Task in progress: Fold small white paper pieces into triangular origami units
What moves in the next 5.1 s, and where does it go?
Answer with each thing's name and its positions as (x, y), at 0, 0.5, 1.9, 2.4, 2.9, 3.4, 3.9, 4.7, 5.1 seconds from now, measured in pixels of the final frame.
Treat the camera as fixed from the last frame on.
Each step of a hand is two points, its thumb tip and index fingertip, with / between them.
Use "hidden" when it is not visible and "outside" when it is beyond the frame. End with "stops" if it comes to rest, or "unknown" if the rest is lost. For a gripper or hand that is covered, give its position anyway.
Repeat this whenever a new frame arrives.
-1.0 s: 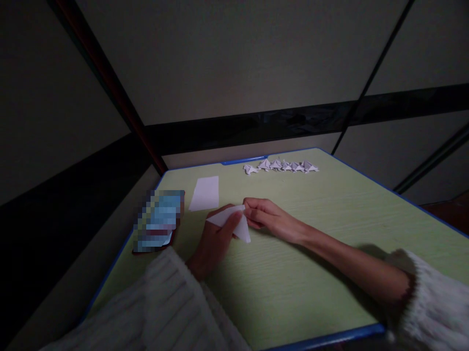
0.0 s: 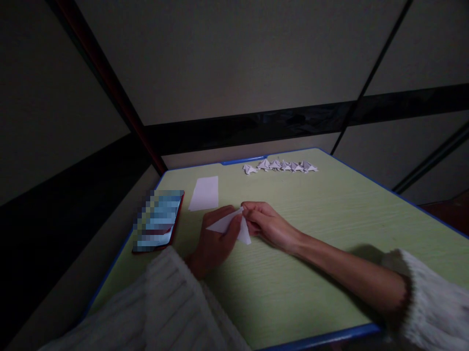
white paper sheet with creases: (232, 224) (232, 220) (232, 218) (230, 217) (234, 222) (232, 217) (234, 220) (233, 215) (231, 213)
right hand: (242, 215)/(253, 222) (244, 215)/(254, 225) (246, 219)/(256, 224) (245, 219)/(257, 226) (246, 221)/(257, 225) (247, 219)/(254, 225) (250, 225)/(259, 230) (248, 222)/(255, 228) (248, 222)/(260, 229)

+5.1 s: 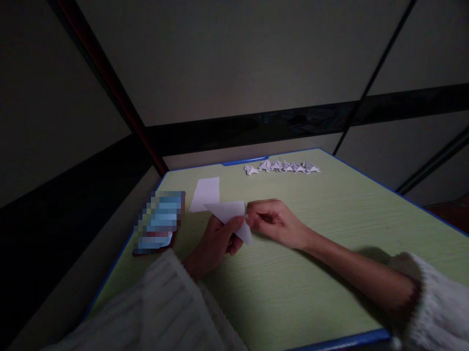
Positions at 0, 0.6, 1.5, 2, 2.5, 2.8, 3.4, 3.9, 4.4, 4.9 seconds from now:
white paper sheet with creases: (232, 214) (233, 215) (231, 212) (229, 209) (227, 207) (228, 207) (229, 208) (228, 207) stops
right hand: (249, 224)/(261, 231) (249, 224)/(256, 230) (248, 224)/(257, 231) (247, 223)/(255, 231) (248, 223)/(256, 231) (245, 222)/(253, 231) (250, 226)/(263, 233) (248, 225)/(254, 231) (245, 220)/(253, 228) (247, 226)/(255, 232)

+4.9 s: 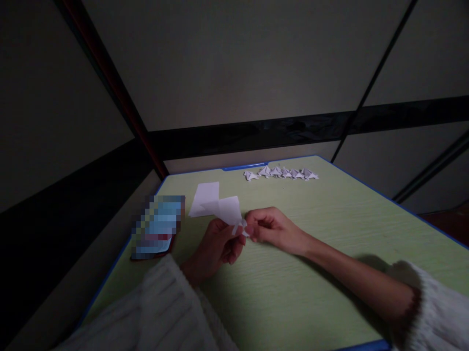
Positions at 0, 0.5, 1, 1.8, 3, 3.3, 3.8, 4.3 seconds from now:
white paper sheet with creases: (226, 211) (225, 209) (231, 216) (225, 210) (212, 204) (220, 205) (225, 209) (243, 228)
narrow white paper strip: (240, 227) (241, 228) (243, 234) (238, 234) (246, 221) (276, 179) hidden hidden
left hand: (242, 226)/(241, 243) (241, 227)/(242, 240) (249, 235)/(249, 250) (239, 223)/(242, 236) (232, 215)/(232, 225) (238, 220)/(237, 232) (243, 222)/(244, 236) (253, 252)/(251, 264)
right hand: (246, 233)/(254, 240) (247, 232)/(250, 238) (254, 241)/(258, 246) (248, 232)/(258, 238) (257, 219)/(261, 227) (285, 183)/(284, 187) (295, 166)/(295, 167) (244, 224)/(253, 228)

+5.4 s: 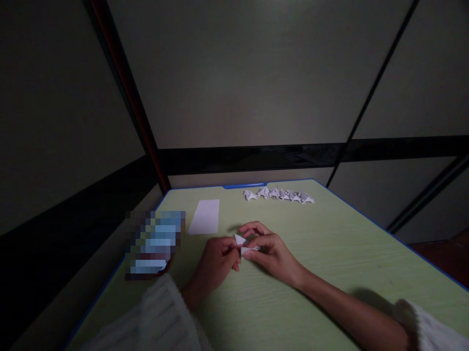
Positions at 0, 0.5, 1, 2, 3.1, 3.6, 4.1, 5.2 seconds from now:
white paper sheet with creases: (244, 246) (245, 248) (252, 254) (247, 243) (248, 250) (245, 242) (242, 257) (241, 251)
left hand: (239, 252)/(240, 263) (244, 256)/(247, 264) (250, 245)/(245, 265) (238, 239)/(238, 262) (253, 254)/(249, 271) (253, 248)/(250, 263) (244, 241)/(238, 256) (241, 232)/(235, 246)
right hand: (244, 254)/(242, 256) (243, 247)/(247, 250) (243, 250)/(249, 255) (245, 247)/(252, 246) (245, 239)/(253, 255) (245, 238)/(250, 255) (243, 245)/(241, 269) (245, 247)/(246, 248)

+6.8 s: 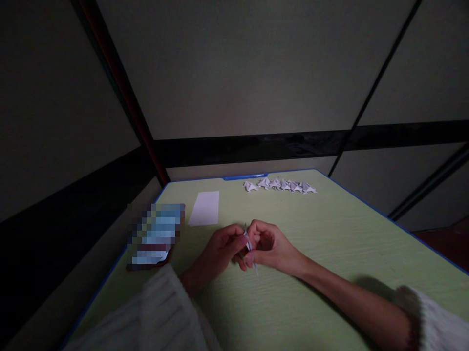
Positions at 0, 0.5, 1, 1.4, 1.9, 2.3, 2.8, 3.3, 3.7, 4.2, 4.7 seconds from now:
white paper sheet with creases: (248, 244) (248, 226) (247, 224) (248, 229) (245, 244) (248, 255) (250, 268) (255, 261) (241, 212) (237, 225) (251, 244)
left hand: (251, 236)/(247, 247) (241, 230)/(240, 237) (235, 226)/(230, 226) (246, 229)/(243, 235) (247, 236)/(249, 250) (261, 252)/(248, 258) (261, 265)/(252, 270) (254, 257)/(254, 260) (221, 216)/(214, 232) (214, 211)/(219, 219) (242, 228)/(238, 224)
right hand: (246, 261)/(254, 245) (252, 220)/(257, 229) (254, 224)/(264, 233) (249, 233)/(261, 239) (252, 256)/(258, 251) (251, 253)/(261, 258) (249, 251)/(259, 262) (250, 249)/(258, 256) (264, 211)/(267, 225) (259, 222)/(264, 224) (248, 230)/(254, 234)

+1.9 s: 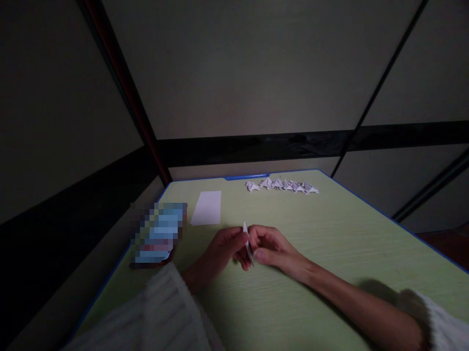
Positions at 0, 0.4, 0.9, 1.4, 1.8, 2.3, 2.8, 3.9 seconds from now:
white paper sheet with creases: (248, 244) (251, 255) (253, 268) (257, 261) (244, 212) (239, 224) (254, 244) (249, 250)
left hand: (250, 235)/(251, 249) (263, 252)/(251, 258) (263, 264)/(254, 270) (256, 256)/(257, 260) (223, 215)/(216, 231) (216, 210)/(221, 218) (244, 227)/(240, 223) (244, 236)/(243, 231)
right hand: (255, 255)/(260, 251) (253, 252)/(263, 257) (251, 250)/(261, 262) (252, 249)/(261, 256) (266, 210)/(269, 225) (261, 222)/(266, 224) (250, 229)/(256, 234) (258, 231)/(263, 235)

